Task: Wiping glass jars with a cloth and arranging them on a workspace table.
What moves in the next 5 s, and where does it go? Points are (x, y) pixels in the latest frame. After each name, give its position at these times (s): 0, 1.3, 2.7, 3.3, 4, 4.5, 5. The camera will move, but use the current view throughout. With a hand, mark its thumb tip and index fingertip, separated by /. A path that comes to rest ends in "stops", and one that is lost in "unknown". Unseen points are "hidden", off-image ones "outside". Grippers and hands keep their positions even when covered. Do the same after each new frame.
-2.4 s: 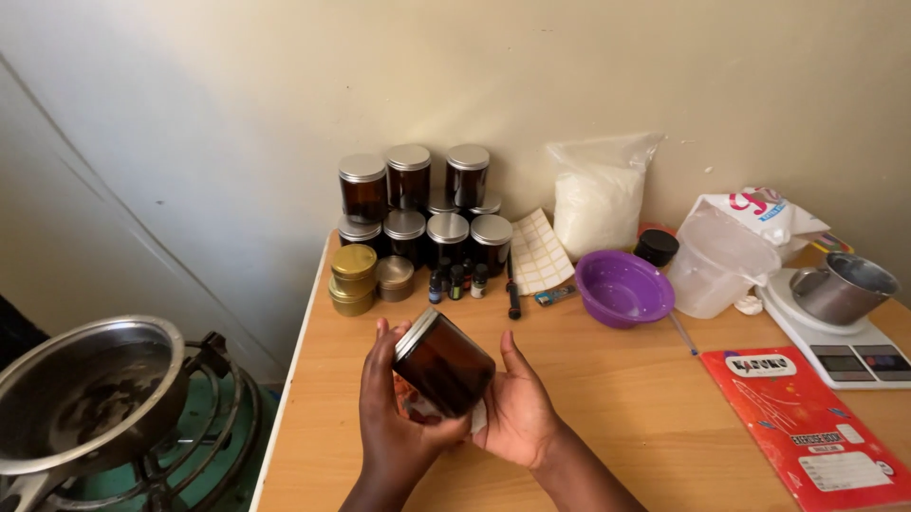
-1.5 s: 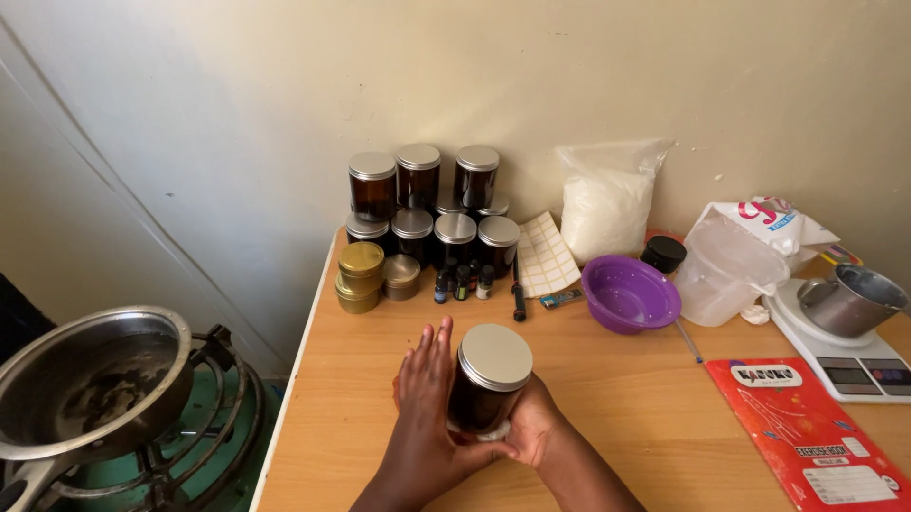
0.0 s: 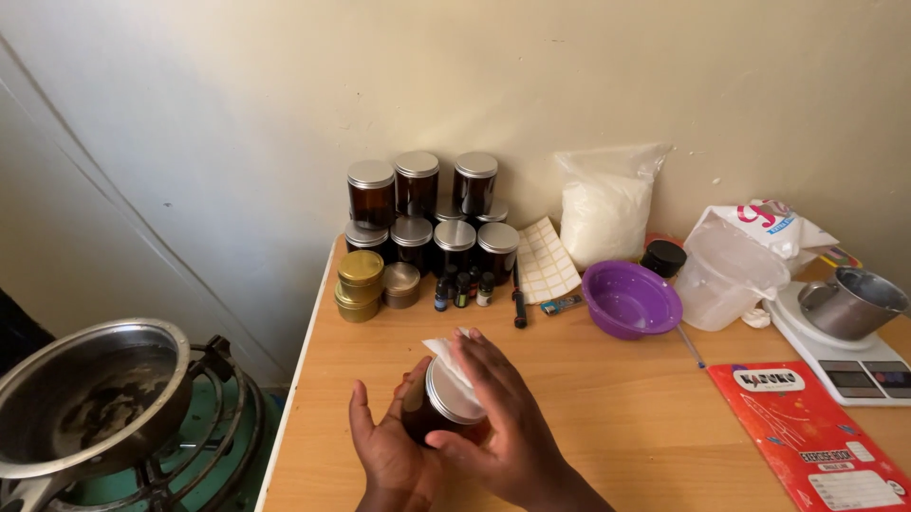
amber glass jar with silver lid: (444, 401) (425, 378) (509, 209) (495, 204) stops
amber glass jar with silver lid: (474, 183) (474, 183) (474, 183) (474, 183) (466, 185) (465, 186) (465, 99)
white wiping cloth: (450, 364) (492, 399) (515, 418) stops
left hand: (358, 384)/(425, 361) (351, 383)/(418, 356) (375, 379)/(453, 353) (371, 377)/(446, 347) (361, 382)/(430, 348) stops
right hand: (430, 438)/(457, 342) (443, 409)/(469, 323) (501, 204)/(546, 174) (485, 185)/(524, 162) (452, 184)/(486, 169) (452, 179)/(486, 149) (459, 95)/(499, 51)

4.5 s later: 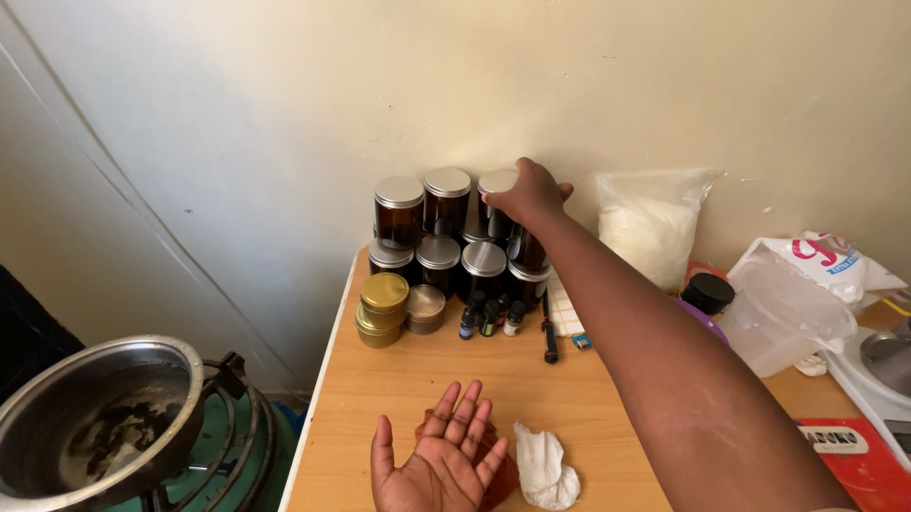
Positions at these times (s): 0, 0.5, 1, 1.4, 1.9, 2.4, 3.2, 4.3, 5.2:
amber glass jar with silver lid: (527, 247) (527, 247) (527, 247) (527, 247) (527, 247) (527, 247) (535, 235) (640, 435) (683, 467)
amber glass jar with silver lid: (497, 205) (509, 118) (478, 332) (482, 427) (452, 399) stops
white wiping cloth: (545, 468) (545, 468) (545, 468) (545, 468) (527, 467) (517, 435) (501, 386) stops
left hand: (385, 418)/(459, 383) (385, 410)/(457, 381) (378, 404)/(436, 371) (453, 424)/(477, 419) (420, 399)/(439, 385) (427, 398)/(456, 395) (412, 402)/(450, 383) (418, 400)/(460, 384) (413, 397)/(446, 378)
right hand: (483, 197)/(520, 165) (501, 113)/(546, 66) (492, 333)/(488, 254) (506, 411)/(493, 345) (522, 431)/(527, 423) (524, 396)/(527, 382) (522, 235)/(580, 209) (601, 403)/(653, 352) (536, 284)/(569, 253)

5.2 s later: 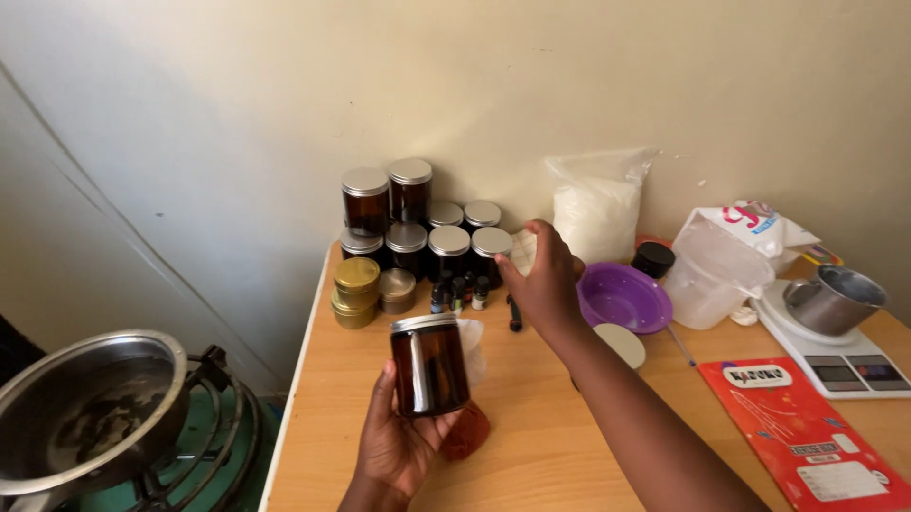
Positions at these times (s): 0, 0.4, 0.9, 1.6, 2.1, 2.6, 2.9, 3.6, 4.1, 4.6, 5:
amber glass jar with silver lid: (490, 257) (486, 256) (487, 255) (517, 214) (521, 244) (539, 334) (556, 325) (586, 336) stops
white wiping cloth: (473, 350) (480, 350) (480, 349) (477, 347) (468, 345) (470, 347) (468, 347) (469, 347) (476, 349) (512, 336) (438, 382)
left hand: (390, 363)/(421, 347) (397, 366)/(436, 353) (397, 367)/(433, 352) (395, 363)/(428, 349) (387, 361)/(419, 345) (386, 361)/(416, 348) (385, 363)/(413, 351) (387, 362)/(418, 349) (394, 365)/(431, 354) (404, 363)/(416, 355) (432, 383)/(435, 364)
right hand: (499, 258)/(526, 228) (471, 241)/(516, 211) (472, 255)/(508, 222) (527, 184)/(539, 181) (535, 208)/(553, 197) (524, 340)/(547, 275) (542, 325)/(566, 275) (583, 335)/(596, 302) (478, 347)/(472, 353) (516, 352)/(523, 357) (453, 425)/(435, 387)

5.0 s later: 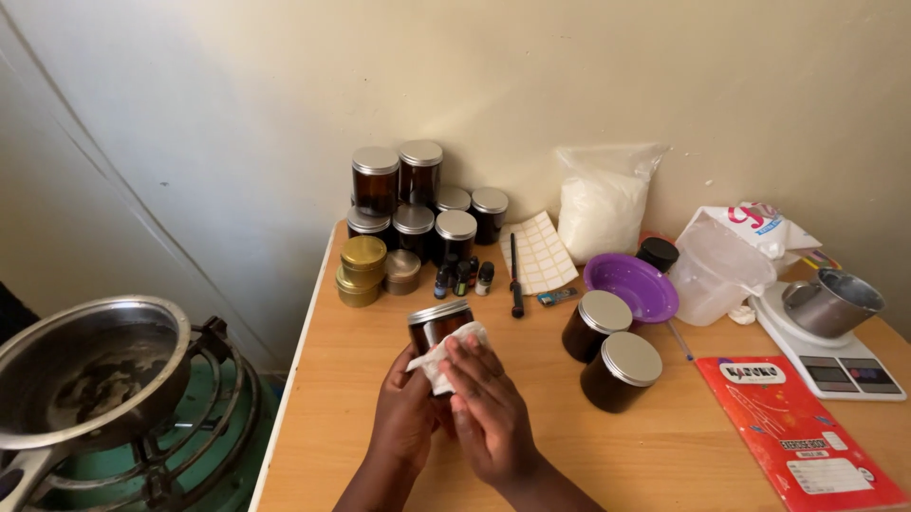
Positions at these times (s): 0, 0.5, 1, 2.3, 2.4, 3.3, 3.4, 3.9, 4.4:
amber glass jar with silver lid: (444, 343) (470, 362) (479, 369) (465, 364) (441, 345) (402, 335) stops
white wiping cloth: (447, 357) (482, 301) hidden (502, 358) (499, 369) (529, 383) (529, 383) (533, 382) (501, 375)
left hand: (438, 361)/(441, 342) (466, 367)/(468, 360) (497, 442)/(448, 319) (479, 404)/(443, 321) (455, 393)/(404, 313) (436, 358)/(354, 318) stops
right hand: (461, 399)/(444, 361) (512, 353)/(474, 334) (499, 333)/(458, 346) (496, 346)/(482, 334) (504, 334)/(494, 333) (411, 435)/(406, 373) (415, 432)/(407, 375) (471, 377)/(523, 350) (500, 354)/(501, 334)

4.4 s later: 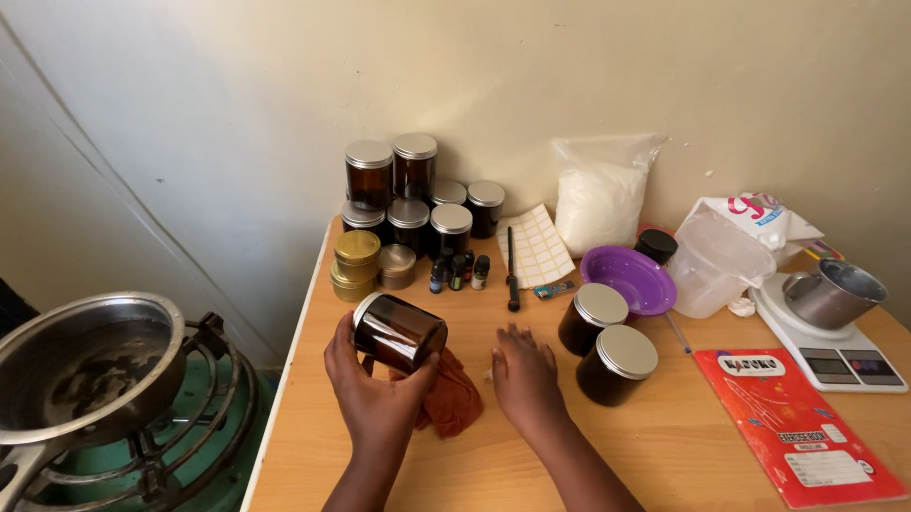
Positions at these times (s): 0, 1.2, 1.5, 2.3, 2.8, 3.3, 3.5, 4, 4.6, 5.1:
amber glass jar with silver lid: (399, 333) (403, 334) (430, 345) (458, 368) (466, 364) (461, 370) (456, 365) (443, 363) (473, 373) (478, 373)
white wiping cloth: (498, 371) (486, 351) (481, 338) (468, 325) (448, 310) (482, 330) (478, 329) (451, 330) (457, 320) (461, 322)
left hand: (432, 360)/(350, 312) (433, 365)/(352, 311) (448, 378)/(394, 310) (475, 398)/(441, 324) (483, 404)/(426, 322) (483, 400)/(432, 320) (480, 396)/(431, 324) (450, 374)/(430, 327) (477, 412)/(446, 324) (485, 419)/(436, 313)
right hand: (497, 351)/(498, 331) (501, 339)/(496, 323) (499, 355)/(497, 324) (484, 357)/(473, 309) (528, 324)/(461, 335) (527, 329)/(469, 314) (495, 376)/(478, 317) (423, 428)/(457, 326) (548, 321)/(460, 327) (542, 318)/(476, 337)

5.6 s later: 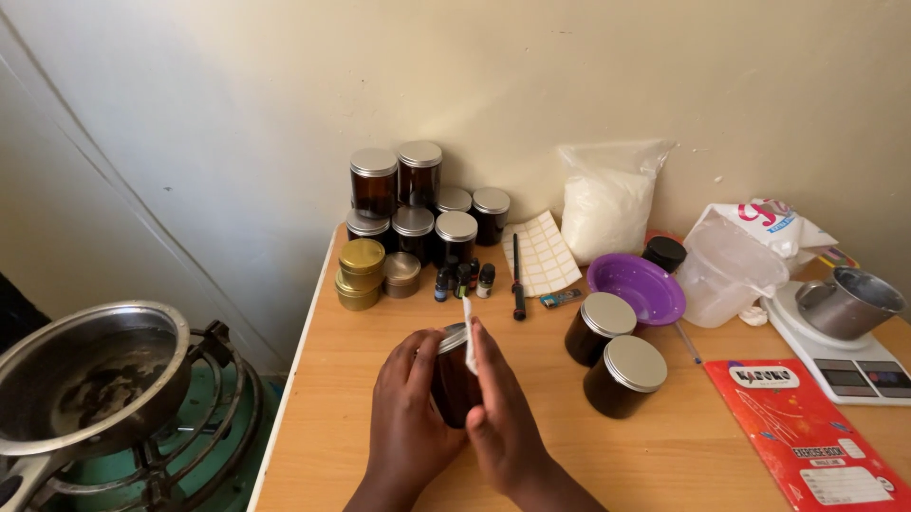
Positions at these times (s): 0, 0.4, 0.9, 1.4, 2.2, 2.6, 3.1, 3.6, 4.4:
amber glass jar with silver lid: (457, 375) (449, 378) (484, 397) (477, 388) (464, 376) (470, 380) (479, 381) (475, 359) (472, 387)
white wiping cloth: (470, 336) (455, 336) (458, 339) (467, 340) (487, 342) (476, 323) (487, 370) (497, 414) (476, 340)
left hand: (480, 400)/(443, 334) (467, 390)/(444, 335) (497, 443)/(465, 350) (492, 436)/(450, 343) (498, 419)/(440, 340) (480, 422)/(446, 340) (497, 425)/(450, 337) (481, 405)/(427, 324) (485, 421)/(456, 343)
right hand: (476, 417)/(476, 327) (449, 432)/(466, 328) (554, 335)/(466, 344) (527, 336)/(449, 350) (489, 421)/(495, 331) (542, 357)/(480, 317) (528, 330)/(455, 349) (539, 331)/(476, 334) (539, 363)/(473, 323)

